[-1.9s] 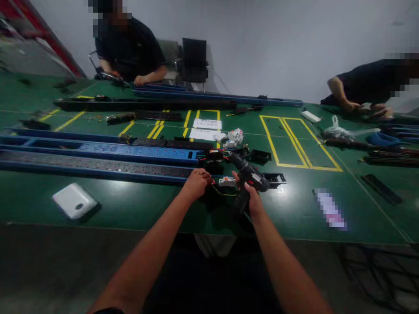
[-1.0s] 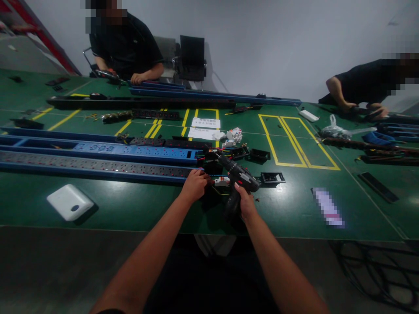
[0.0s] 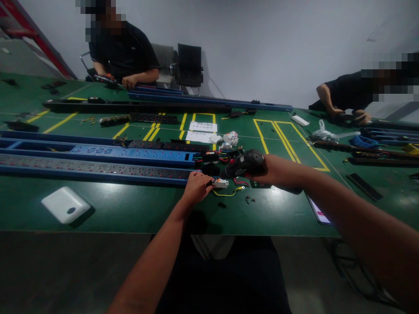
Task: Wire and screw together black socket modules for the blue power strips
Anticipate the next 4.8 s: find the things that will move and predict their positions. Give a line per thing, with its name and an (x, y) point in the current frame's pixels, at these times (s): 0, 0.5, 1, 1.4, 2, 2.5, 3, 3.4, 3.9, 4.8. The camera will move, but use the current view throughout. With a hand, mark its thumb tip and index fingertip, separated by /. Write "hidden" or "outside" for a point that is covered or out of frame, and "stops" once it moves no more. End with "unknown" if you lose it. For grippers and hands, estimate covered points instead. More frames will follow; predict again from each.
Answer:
black cordless drill: (251, 163) (239, 161) (214, 156) (216, 156) (219, 156) (224, 154) (228, 158) (248, 166) (290, 200) (267, 210)
right hand: (249, 180)/(248, 175) (243, 178)/(240, 173) (228, 171)/(226, 161) (230, 173)/(228, 166) (233, 174)/(232, 169) (236, 168)/(235, 167) (238, 174)/(234, 171) (249, 182)/(249, 178) (285, 209)/(280, 194) (287, 228)/(269, 203)

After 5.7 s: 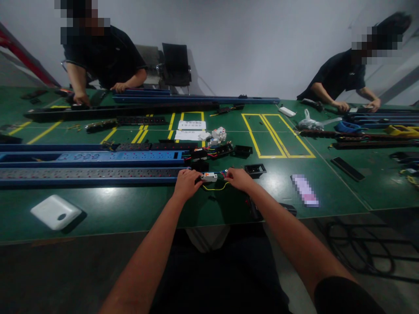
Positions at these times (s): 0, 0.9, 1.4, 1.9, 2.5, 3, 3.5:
left hand: (202, 181)/(203, 178) (202, 180)/(203, 177) (201, 180)/(203, 177) (206, 181)/(203, 178) (216, 180)/(218, 177) stops

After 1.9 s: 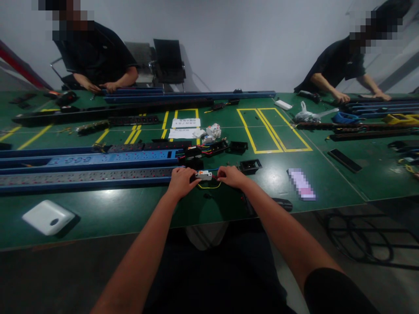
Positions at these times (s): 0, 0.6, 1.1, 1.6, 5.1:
left hand: (199, 179)/(196, 176) (210, 178)/(212, 174) stops

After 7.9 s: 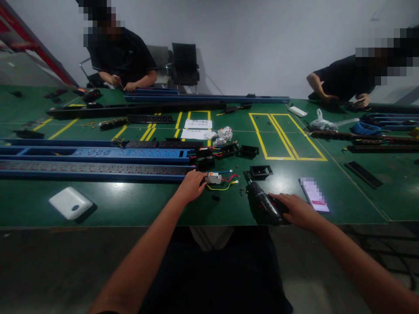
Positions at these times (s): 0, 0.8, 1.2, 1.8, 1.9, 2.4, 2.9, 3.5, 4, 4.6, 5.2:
black plastic module housing: (205, 163) (207, 163) (211, 164) (214, 176) stops
small black retaining clip: (215, 197) (215, 197) (215, 197) hidden hidden hidden hidden hidden hidden (217, 199) (220, 189)
left hand: (206, 183)/(209, 174) (203, 165)/(203, 164) (206, 169)/(208, 168) (206, 183)/(212, 179) (205, 183)/(211, 179) (208, 183)/(212, 177) (212, 182)/(214, 167) (212, 182)/(217, 169) (210, 183)/(218, 170) (212, 185)/(217, 170) (213, 181)/(215, 170)
right hand: (285, 211)/(269, 195) (286, 213)/(274, 191) (253, 187)/(251, 175) (221, 184)/(219, 168) (221, 184)/(219, 169) (223, 183)/(222, 170) (222, 182)/(221, 171) (225, 183)/(223, 170) (221, 185)/(217, 171) (218, 202)/(218, 197) (218, 189)/(219, 189)

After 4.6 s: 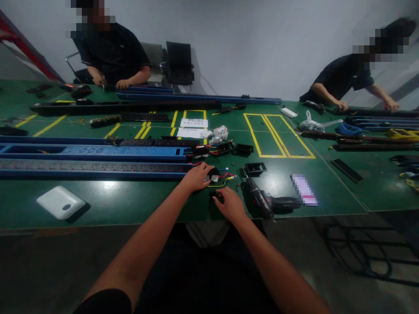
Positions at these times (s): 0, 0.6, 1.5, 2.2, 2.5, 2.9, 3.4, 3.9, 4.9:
small black retaining clip: (214, 194) (217, 185) (212, 176) (211, 175) (211, 174) (211, 175) (211, 176) hidden hidden
right hand: (216, 197)/(215, 193) (216, 185)/(217, 185) (212, 177)/(216, 177) (211, 178)/(217, 178) (211, 179)/(218, 179) (212, 179)/(218, 179) (215, 189)/(219, 186) (232, 201)/(232, 200) (268, 196)/(267, 194)

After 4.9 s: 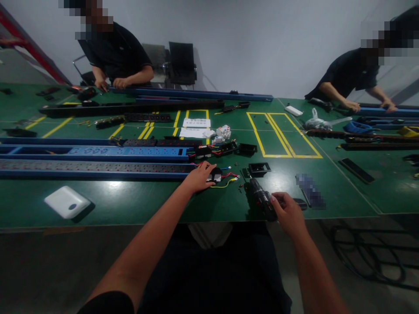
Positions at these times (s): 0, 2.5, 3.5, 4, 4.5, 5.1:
black cordless drill: (263, 201) hidden (268, 227) (267, 223) (267, 220) (253, 214)
left hand: (213, 183)/(217, 165) (218, 175)/(219, 176) (218, 181)/(219, 175) (214, 185)/(218, 167) (214, 182)/(216, 169) (215, 178)/(215, 170)

